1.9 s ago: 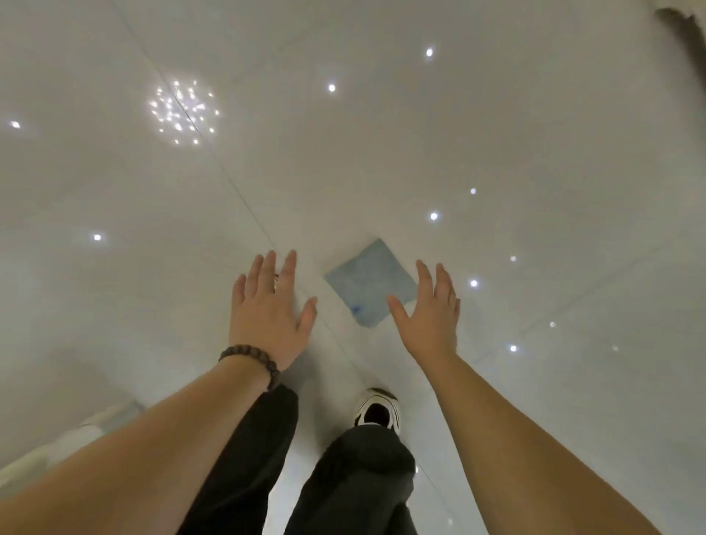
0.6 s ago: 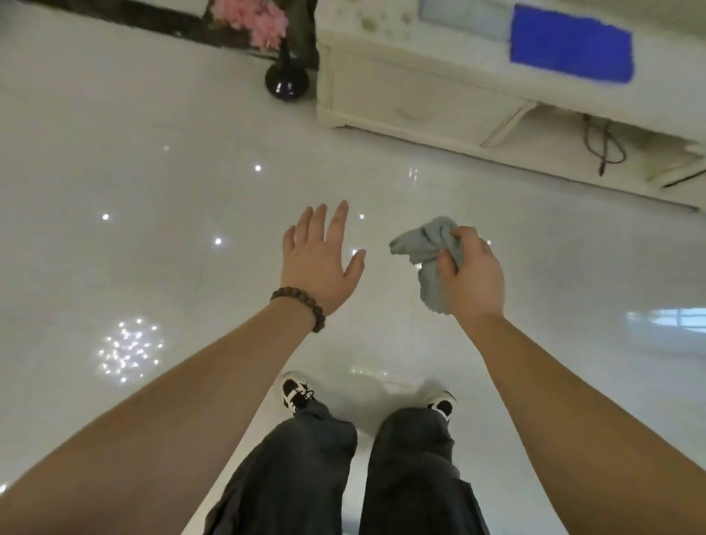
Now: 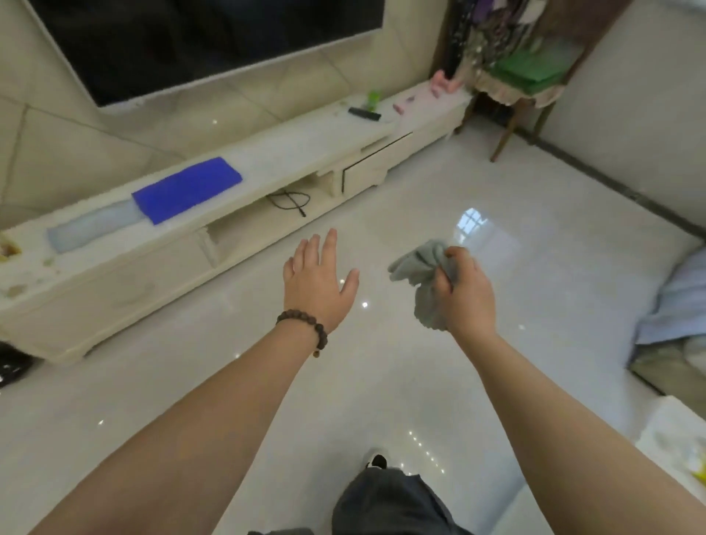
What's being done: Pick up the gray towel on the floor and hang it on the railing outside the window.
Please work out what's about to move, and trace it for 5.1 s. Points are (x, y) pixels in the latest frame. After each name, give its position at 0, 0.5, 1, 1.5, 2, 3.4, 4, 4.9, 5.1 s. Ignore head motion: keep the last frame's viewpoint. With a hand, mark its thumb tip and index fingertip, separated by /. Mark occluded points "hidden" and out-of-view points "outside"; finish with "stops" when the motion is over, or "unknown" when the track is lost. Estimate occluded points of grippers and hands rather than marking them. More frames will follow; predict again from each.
gray towel: (426, 276) (632, 237) outside outside outside outside outside outside outside
left hand: (353, 267)/(328, 230) (586, 197)/(576, 162) (672, 108)/(666, 85) outside outside outside outside outside outside
right hand: (441, 270)/(445, 253) (656, 235)/(660, 224) outside outside outside outside outside outside outside

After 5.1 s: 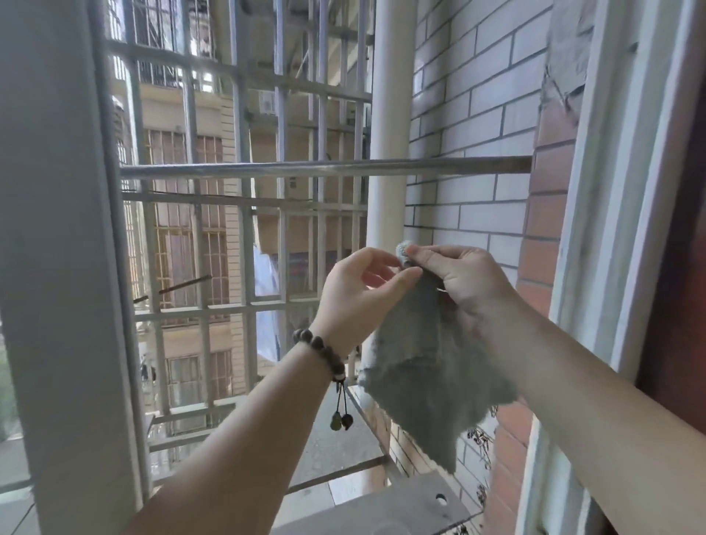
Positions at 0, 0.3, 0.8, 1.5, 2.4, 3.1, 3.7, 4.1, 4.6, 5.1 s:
gray towel: (430, 364) (422, 385) (414, 362) (422, 326) (373, 232) (368, 215) (367, 212) (372, 208) (376, 199) (375, 199)
left hand: (414, 269)/(400, 265) (410, 263)/(408, 272) (403, 239)/(402, 249) (393, 250)/(378, 245) (298, 149)/(297, 139) (320, 133)/(325, 133) (300, 161)/(316, 160) (308, 137)/(323, 136) (316, 151)/(321, 156) (281, 149)/(283, 149)
right hand: (404, 246)/(402, 256) (415, 251)/(408, 264) (403, 231)/(405, 253) (428, 200)/(437, 216) (460, 142)/(456, 149) (412, 164)/(418, 159) (433, 142)/(427, 148) (453, 140)/(451, 142) (431, 147)/(429, 155) (445, 119)/(445, 140)

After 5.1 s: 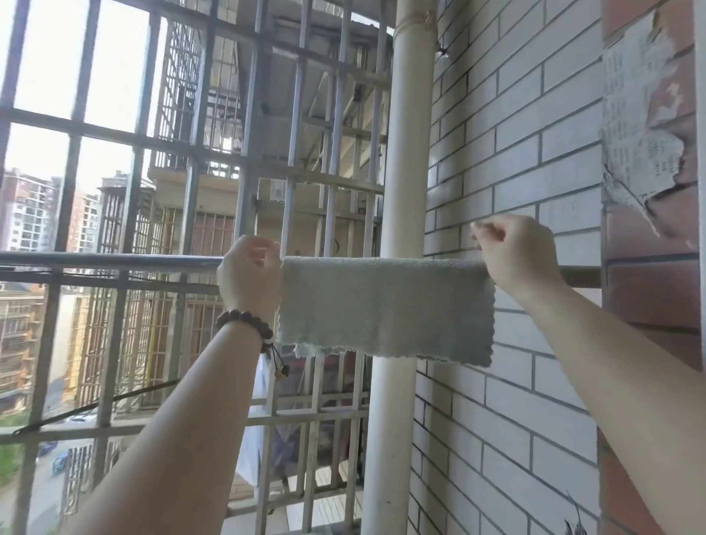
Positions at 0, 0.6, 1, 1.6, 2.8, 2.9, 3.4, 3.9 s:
gray towel: (386, 309) (391, 309) (389, 310) (393, 309) (396, 311) (395, 311) (401, 310) (406, 320)
left hand: (270, 244)/(274, 244) (290, 344)/(287, 347) (282, 306)/(300, 312) (274, 273)/(277, 272) (340, 256)/(348, 256) (342, 257)/(349, 257) (341, 269)/(330, 242) (370, 458)/(330, 379)
right hand: (477, 218)/(477, 241) (478, 352)/(477, 368) (478, 328)/(462, 324) (519, 251)/(514, 253) (465, 262)/(466, 263) (449, 258)/(447, 251) (449, 259)/(445, 242) (430, 433)/(430, 383)

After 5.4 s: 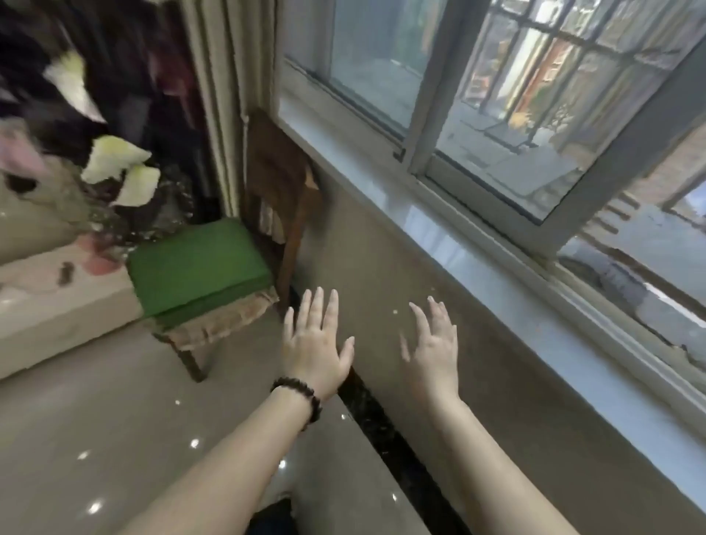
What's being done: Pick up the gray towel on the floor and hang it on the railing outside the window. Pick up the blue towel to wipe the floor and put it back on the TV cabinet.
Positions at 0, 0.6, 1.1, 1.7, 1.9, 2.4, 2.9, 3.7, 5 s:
left hand: (350, 336)/(330, 295) outside unknown
right hand: (402, 332)/(412, 303) (102, 491)/(80, 453) outside unknown

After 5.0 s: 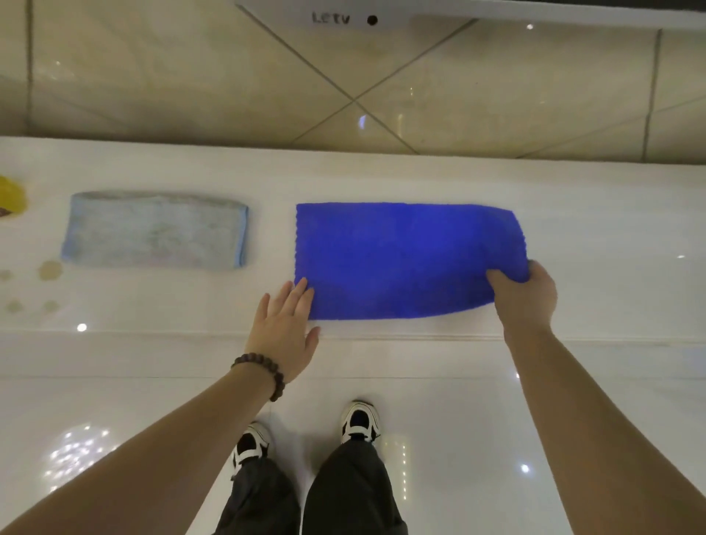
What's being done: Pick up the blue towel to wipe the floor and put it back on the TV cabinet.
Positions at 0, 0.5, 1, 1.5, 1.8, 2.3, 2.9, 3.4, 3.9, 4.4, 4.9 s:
blue towel: (408, 260) (348, 260) (347, 262) (348, 259) (347, 257) (328, 238) outside outside outside outside outside
left hand: (319, 320)/(311, 280) (296, 327)/(294, 282) (318, 302)/(296, 307) (296, 280)/(290, 286) (291, 296)/(271, 272) (246, 321)/(225, 296) outside outside outside outside outside
right hand: (491, 275)/(499, 278) (302, 300)/(312, 281) (332, 243)/(331, 210) (325, 213)/(330, 200) (352, 241)/(393, 206) (334, 222)/(351, 213) outside outside outside outside outside

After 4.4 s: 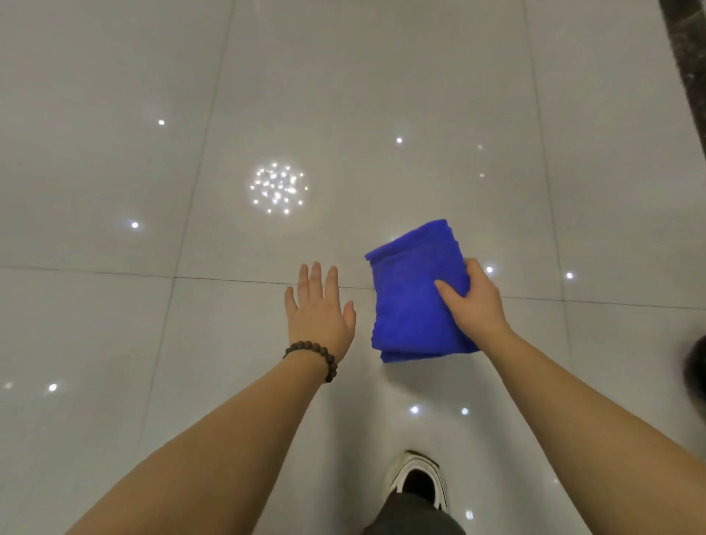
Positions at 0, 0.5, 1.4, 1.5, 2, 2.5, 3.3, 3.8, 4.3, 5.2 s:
blue towel: (421, 292) (435, 297) (451, 241) (524, 247) (533, 240) (491, 226) (459, 357) (480, 404) (535, 337) (388, 326)
left hand: (347, 298)/(328, 262) (365, 292)/(347, 259) (360, 291)/(337, 260) (361, 291)/(337, 259) (360, 292)/(337, 260) (360, 292)/(337, 260) (361, 292)/(339, 258) (361, 294)/(343, 261) (363, 383)/(329, 355) (229, 410)/(181, 409)
right hand: (439, 279)/(448, 270) (430, 281)/(450, 249) (423, 251)/(428, 222) (487, 232)/(515, 220) (502, 228)/(523, 216) (459, 226)/(473, 206) (423, 363)/(434, 334) (441, 410)/(452, 376) (496, 333)/(514, 307) (354, 342)/(357, 308)

